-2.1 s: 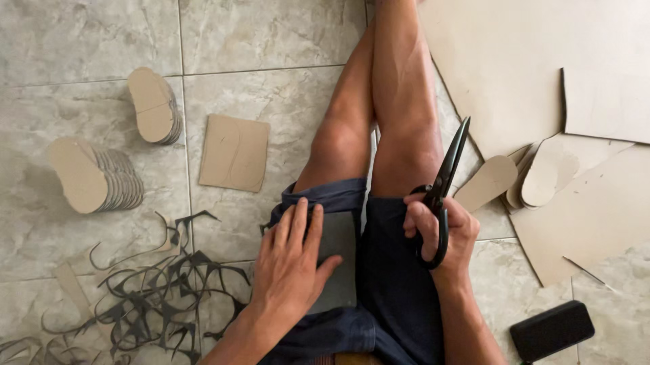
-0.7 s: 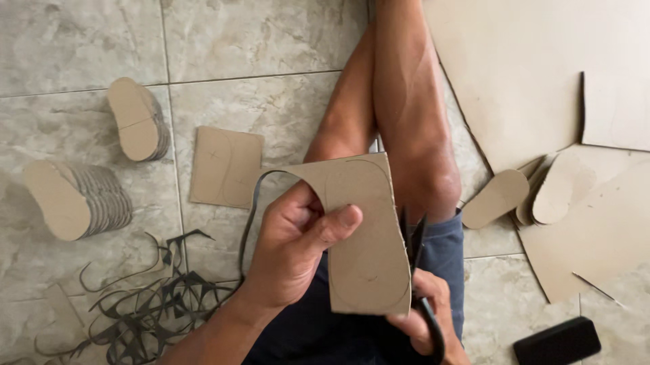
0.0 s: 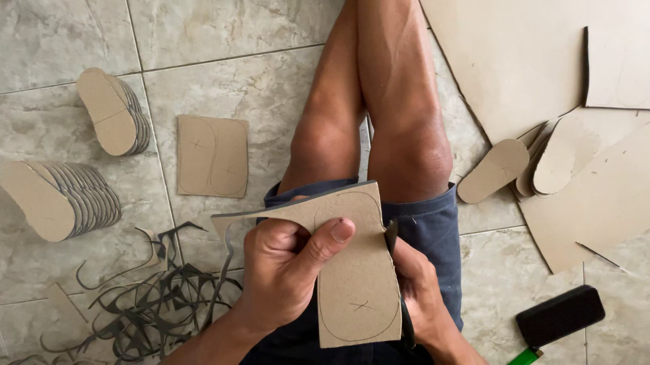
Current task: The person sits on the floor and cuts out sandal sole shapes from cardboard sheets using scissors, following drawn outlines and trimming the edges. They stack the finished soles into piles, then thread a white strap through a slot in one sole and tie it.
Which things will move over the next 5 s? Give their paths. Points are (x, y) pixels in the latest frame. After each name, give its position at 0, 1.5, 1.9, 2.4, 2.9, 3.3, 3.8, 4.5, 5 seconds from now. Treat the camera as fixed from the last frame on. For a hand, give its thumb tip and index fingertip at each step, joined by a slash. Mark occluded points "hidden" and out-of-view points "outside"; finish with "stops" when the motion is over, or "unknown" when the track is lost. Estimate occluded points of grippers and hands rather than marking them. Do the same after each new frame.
black scissors: (398, 274) (386, 285) (384, 283) (376, 282) (385, 261) (385, 271) (386, 271) (383, 279) (379, 284)
cardboard sole piece with grey backing: (355, 269) (334, 312) (323, 317) (292, 312) (284, 257) (279, 257) (278, 246) (278, 235) (287, 218)
left hand: (342, 229)/(342, 252) (342, 264)/(349, 267) (340, 272)/(352, 277) (333, 274)/(344, 275) (336, 235)/(348, 250) (332, 247)/(345, 260) (332, 245)/(339, 260) (333, 257)/(334, 269) (328, 261)/(316, 272)
right hand: (360, 285)/(358, 241) (367, 302)/(360, 275) (370, 311)/(366, 288) (366, 325)/(359, 296) (371, 303)/(355, 262) (380, 318)/(357, 268) (380, 319)/(361, 275) (383, 324)/(372, 294) (391, 343)/(362, 294)

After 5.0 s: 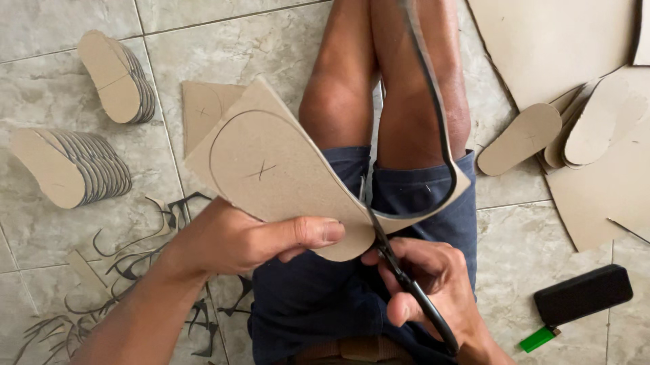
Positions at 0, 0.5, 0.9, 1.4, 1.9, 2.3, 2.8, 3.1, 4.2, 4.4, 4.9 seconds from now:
black scissors: (388, 255) (390, 260) (393, 266) (403, 275) (416, 287) (416, 281) (407, 270) (407, 268) (402, 251) (404, 247) (403, 252)
cardboard sole piece with grey backing: (289, 182) (308, 189) (322, 198) (340, 223) (358, 245) (364, 262) (365, 279) (363, 290) (321, 251) (319, 228) (305, 237)
long thin offcut strip: (447, 152) (508, 150) (491, 105) (440, 94) (466, 115) (431, 170) (430, 169) (433, 174) (433, 183) (406, 162) (389, 138)
left hand: (333, 228)/(321, 240) (334, 207)/(334, 198) (331, 201)/(337, 199) (345, 224)/(354, 214) (344, 223)/(354, 237) (353, 235)/(363, 245) (357, 249)/(369, 255) (357, 256)/(371, 256) (330, 189)/(341, 193) (360, 242)/(364, 233) (333, 229)/(346, 233)
right hand: (399, 314)/(371, 265) (394, 305)/(373, 250) (368, 287)/(386, 279) (377, 286)/(376, 263) (383, 282)/(384, 258) (386, 287)/(386, 263) (388, 277)/(387, 261) (388, 286)/(385, 267) (382, 287)/(379, 268) (386, 289)/(378, 255) (390, 299)/(374, 254)

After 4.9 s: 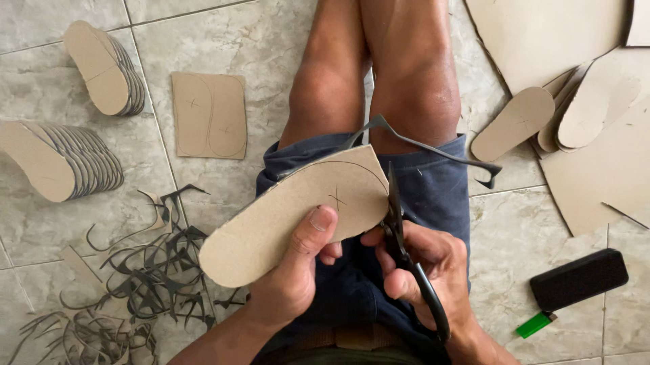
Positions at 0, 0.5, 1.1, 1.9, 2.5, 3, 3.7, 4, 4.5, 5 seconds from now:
black scissors: (396, 235) (396, 243) (395, 252) (396, 256) (398, 261) (412, 243) (431, 206) (448, 212) outside (505, 179)
cardboard sole piece with grey backing: (297, 221) (291, 215) (287, 220) (289, 217) (287, 212) (314, 217) (334, 205) (376, 248) (613, 260) (530, 117)
long thin offcut strip: (380, 122) (376, 123) (378, 121) (379, 129) (385, 134) (384, 141) (384, 141) (384, 141) (414, 174) (324, 188)
left hand: (324, 212)/(337, 218) (321, 213)/(328, 218) (326, 227)/(328, 230) (324, 236)/(326, 236) (313, 237)/(305, 243) (347, 220)/(334, 184) (333, 230)/(343, 212) (370, 252)/(395, 216) (396, 206)/(400, 154) (243, 174)/(245, 157)
right hand: (382, 281)/(368, 240) (386, 288)/(377, 249) (395, 297)/(385, 270) (400, 304)/(388, 275) (402, 319)/(409, 283) (397, 289)/(384, 258) (404, 231)/(392, 227) (418, 243)/(404, 251) (570, 265)/(564, 274) (485, 177)/(474, 193)

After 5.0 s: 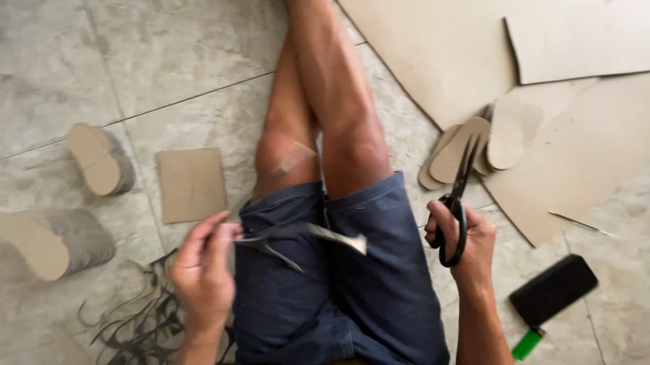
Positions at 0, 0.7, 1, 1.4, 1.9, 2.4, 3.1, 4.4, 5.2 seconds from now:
black scissors: (454, 203) (350, 234) (362, 229) (372, 207) (369, 206) (365, 207) (362, 207) (339, 249) (340, 263)
cardboard sheet with two sole outlines: (192, 185) (192, 185) (192, 185) (192, 185) (192, 185) (192, 185) (192, 185) (125, 169) (274, 166)
long thin offcut strip: (295, 233) (70, 260) (70, 260) (70, 260) (49, 268) (96, 251) hidden hidden hidden
left hand: (222, 231)/(223, 216) (298, 226)/(291, 203) (276, 173)/(275, 157) (171, 235)/(163, 222) (65, 273)/(46, 280) (94, 249)/(84, 247) (175, 320)/(173, 309) (175, 204)/(174, 196) (290, 233)/(304, 248)
right hand: (436, 204)/(432, 219) (319, 274)/(339, 209) (330, 250)/(349, 214) (348, 224)/(360, 194) (349, 221)/(362, 194) (346, 221)/(358, 195) (345, 220)/(358, 195) (337, 276)/(339, 277) (330, 304)/(325, 262)

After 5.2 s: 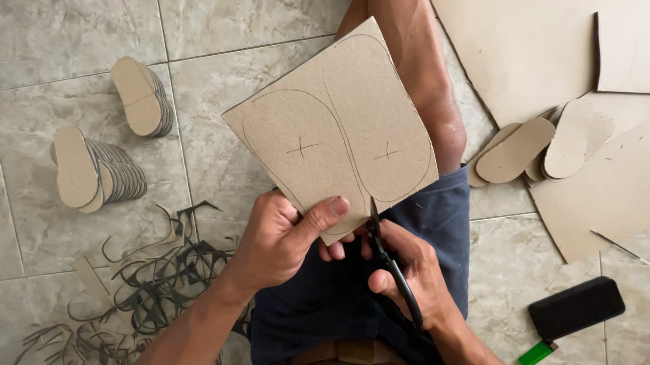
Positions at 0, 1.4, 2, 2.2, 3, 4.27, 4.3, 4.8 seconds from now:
black scissors: (380, 243) (389, 262) (387, 263) (380, 265) (396, 263) (393, 271) stops
cardboard sheet with two sole outlines: (335, 132) (347, 189) (347, 198) (352, 215) (355, 210) (361, 256) (360, 255) (353, 267)
left hand: (340, 204)/(347, 222) (324, 212)/(331, 231) (329, 212)/(337, 224) (332, 221)/(341, 226) (323, 207)/(329, 221) (338, 242)/(340, 251) (337, 241)/(338, 251) (343, 248)/(338, 268)
right hand: (371, 282)/(359, 240) (379, 289)/(373, 281) (366, 282)/(369, 259) (388, 306)/(376, 308) (373, 275)/(377, 263) (376, 289)/(384, 283) (374, 292)/(384, 286) (375, 297)/(382, 284)

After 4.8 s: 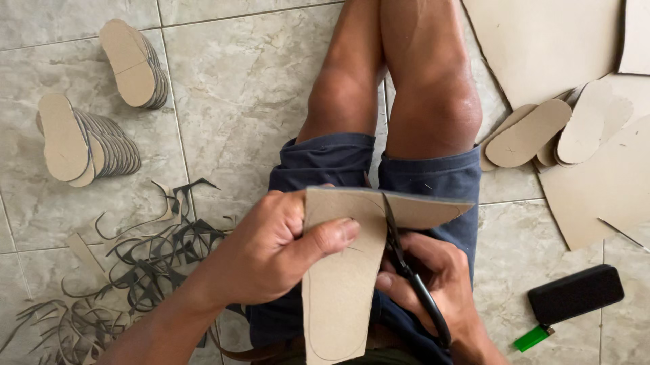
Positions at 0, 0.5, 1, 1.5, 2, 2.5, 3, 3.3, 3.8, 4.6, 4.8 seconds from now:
black scissors: (397, 255) (400, 261) (400, 266) (393, 247) (399, 248) (406, 238) stops
cardboard sheet with two sole outlines: (361, 248) (351, 255) (330, 265) (313, 222) (312, 230) (315, 206) (319, 206) (321, 203) stops
left hand: (351, 229)/(344, 250) (352, 240)/(353, 253) (346, 243)/(340, 249) (369, 211)/(379, 222) (362, 218)/(377, 240) (360, 216)/(368, 231) (368, 213)/(375, 231) (365, 213)/(372, 230) (369, 217)/(380, 238) (369, 215)/(376, 225) (370, 216)/(376, 230)
right hand: (379, 280)/(387, 267) (384, 283)/(392, 268) (383, 291)/(393, 278) (376, 287)/(376, 253) (398, 291)/(376, 255) (393, 271)/(382, 245) (382, 262)/(379, 250) (379, 259)/(371, 245) (379, 261)/(380, 239) stops

